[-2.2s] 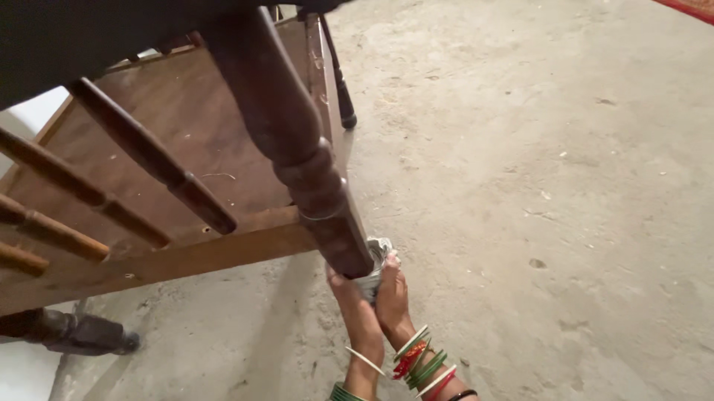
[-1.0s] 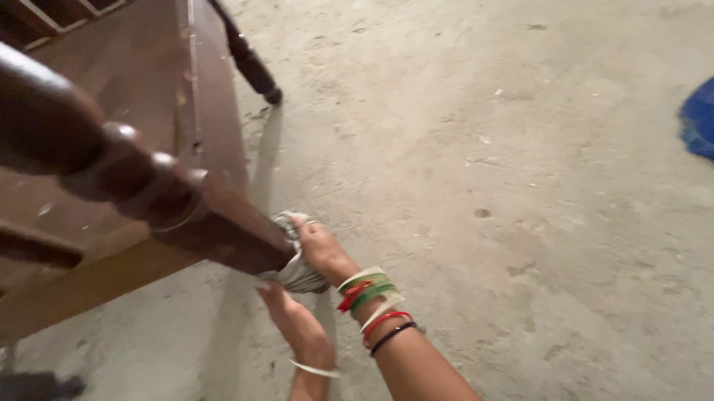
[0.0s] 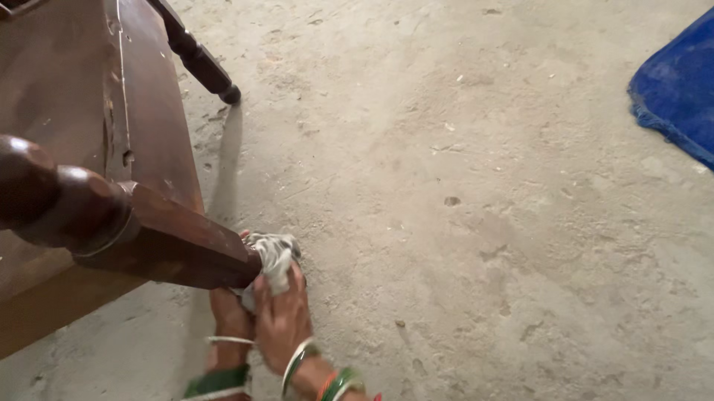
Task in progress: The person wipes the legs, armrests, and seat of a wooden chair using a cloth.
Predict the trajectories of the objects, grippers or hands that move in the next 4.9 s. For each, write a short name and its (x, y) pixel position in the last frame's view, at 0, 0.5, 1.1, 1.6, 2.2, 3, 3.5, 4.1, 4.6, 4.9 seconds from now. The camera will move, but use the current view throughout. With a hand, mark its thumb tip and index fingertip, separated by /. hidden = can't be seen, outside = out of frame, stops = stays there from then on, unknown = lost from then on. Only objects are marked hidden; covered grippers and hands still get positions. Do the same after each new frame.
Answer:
grey cloth: (271, 263) (266, 274) (269, 265) (284, 270) (274, 274) (281, 270) (282, 270) (299, 298) (310, 264) (306, 297)
left hand: (216, 261)/(248, 244) (230, 292)/(236, 273) (240, 287)/(242, 268) (241, 264)/(268, 245) (238, 295)/(239, 271) (229, 289)/(240, 273) (232, 286)/(242, 267) (249, 307)/(253, 287) (272, 279)/(275, 267) (260, 298)/(264, 284)
right hand: (260, 278)/(272, 256) (254, 226)/(257, 224) (263, 228)/(262, 240) (281, 276)/(281, 251) (268, 240)/(255, 241) (294, 242)/(274, 261) (292, 239)/(276, 246) (326, 257)/(308, 262) (310, 257)/(305, 257) (315, 279)/(305, 270)

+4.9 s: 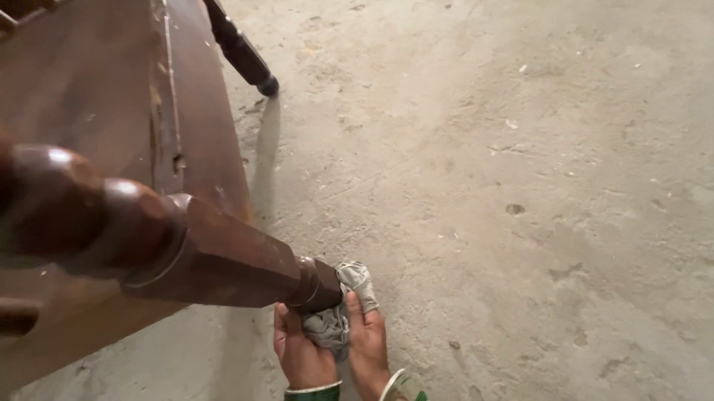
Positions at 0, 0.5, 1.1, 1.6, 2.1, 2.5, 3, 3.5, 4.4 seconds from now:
grey cloth: (340, 310) (340, 315) (342, 307) (324, 317) (332, 292) (332, 285) (218, 284) (186, 239) (178, 250)
left hand: (291, 308)/(296, 292) (306, 295)/(312, 286) (307, 300)/(315, 285) (261, 317)/(272, 292) (279, 286)/(282, 277) (282, 289)/(288, 263) (95, 393)/(3, 372) (138, 313)/(83, 272) (178, 318)/(144, 283)
right hand: (351, 292)/(340, 281) (343, 322)/(348, 314) (350, 311)/(349, 307) (332, 304)/(322, 290) (321, 298)/(326, 276) (322, 283)/(324, 267) (347, 206)/(310, 178) (228, 225)/(222, 236) (204, 241)/(212, 227)

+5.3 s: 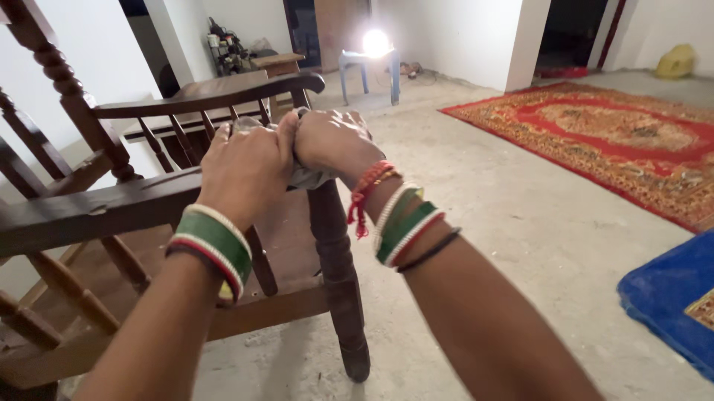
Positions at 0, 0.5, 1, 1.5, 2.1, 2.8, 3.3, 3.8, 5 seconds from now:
grey cloth: (301, 173) (98, 180) (136, 171) outside (80, 197) (183, 183) outside (6, 201) outside
left hand: (293, 118)/(273, 161) (29, 186)/(25, 229) (123, 185)/(140, 164) outside (100, 171)/(128, 203) (151, 172)/(145, 197) outside outside outside
right hand: (300, 146)/(309, 147) (68, 210)/(88, 221) (165, 198)/(166, 180) outside (132, 192)/(151, 203) (174, 181)/(200, 198) outside outside/(20, 232) outside

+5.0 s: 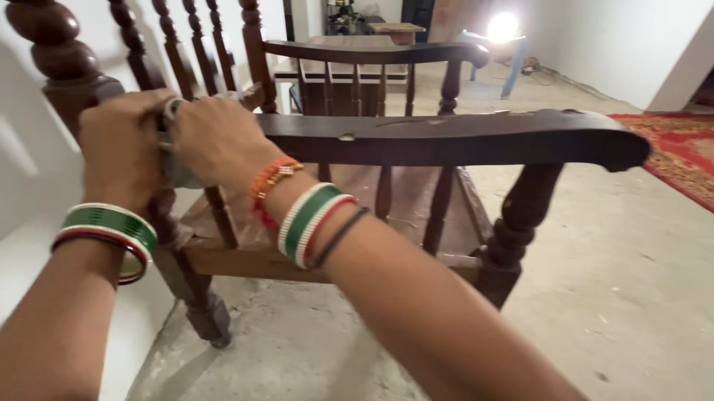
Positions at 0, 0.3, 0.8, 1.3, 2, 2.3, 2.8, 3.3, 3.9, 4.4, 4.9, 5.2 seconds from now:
grey cloth: (176, 145) (183, 139) (316, 124) (512, 136) (422, 160) (479, 160) (390, 155) (208, 101) (238, 119) (458, 118) (612, 144) (541, 215)
left hand: (158, 103)/(177, 95) (151, 100)/(162, 96) (311, 108)/(314, 144) (507, 134)/(494, 132) (428, 91)/(391, 138) (501, 114)/(477, 113) (387, 99)/(381, 81) (182, 107)/(197, 88) (223, 116)/(228, 114) (450, 135)/(433, 127) (555, 159)/(581, 109) (528, 234)/(527, 196)
right hand: (176, 119)/(193, 134) (162, 114)/(192, 138) (328, 126)/(338, 140) (512, 131)/(518, 129) (420, 109)/(424, 118) (491, 112)/(496, 122) (401, 106)/(405, 104) (206, 117)/(226, 124) (236, 116)/(254, 129) (455, 125)/(467, 142) (609, 155)/(634, 116) (551, 224)/(556, 196)

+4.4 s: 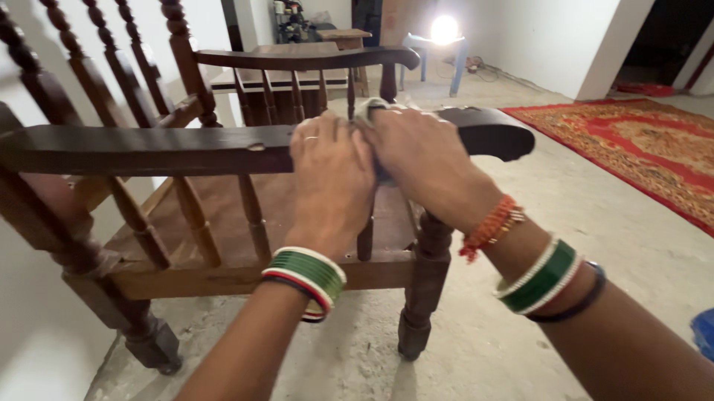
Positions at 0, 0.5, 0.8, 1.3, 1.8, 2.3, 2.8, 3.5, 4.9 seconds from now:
grey cloth: (368, 123) (508, 138) (462, 209) (449, 217) (419, 285) (429, 282) (404, 319) (400, 318) (405, 325)
left hand: (361, 139)/(348, 132) (464, 156)/(479, 108) (452, 228)/(446, 192) (412, 222)/(399, 202) (417, 303)/(390, 278) (388, 287)/(390, 282) (374, 314)/(379, 307) (379, 298)/(377, 293) (386, 327)/(387, 322)
right hand: (364, 129)/(381, 145) (504, 148)/(522, 112) (470, 217)/(475, 190) (444, 226)/(446, 198) (424, 289)/(416, 278) (453, 276)/(428, 274) (424, 293)/(406, 307) (410, 279)/(394, 286) (425, 304)/(408, 302)

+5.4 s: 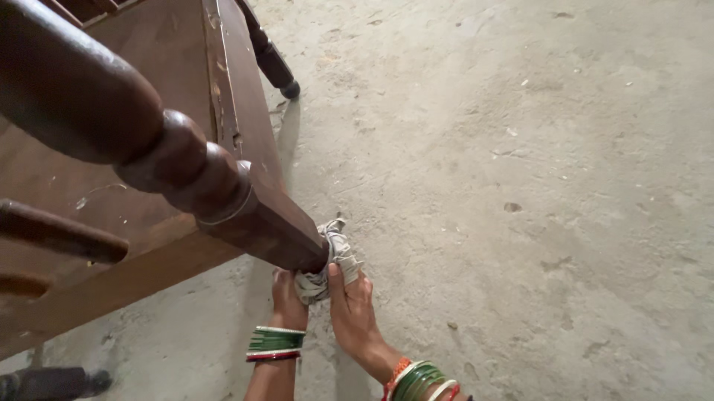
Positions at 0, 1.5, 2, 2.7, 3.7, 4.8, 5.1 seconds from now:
grey cloth: (329, 262) (339, 262) (328, 272) (320, 266) (328, 258) (245, 216) (227, 222)
left hand: (288, 258)/(309, 242) (312, 268)/(320, 260) (303, 281)/(309, 266) (285, 276)/(292, 247) (283, 261)/(306, 249) (202, 199)/(242, 223) (232, 238)/(256, 262)
right hand: (334, 258)/(325, 249) (340, 274)/(339, 265) (343, 235)/(334, 251) (302, 204)/(288, 211) (323, 249)/(319, 240) (223, 272)/(257, 193) (231, 208)/(260, 144)

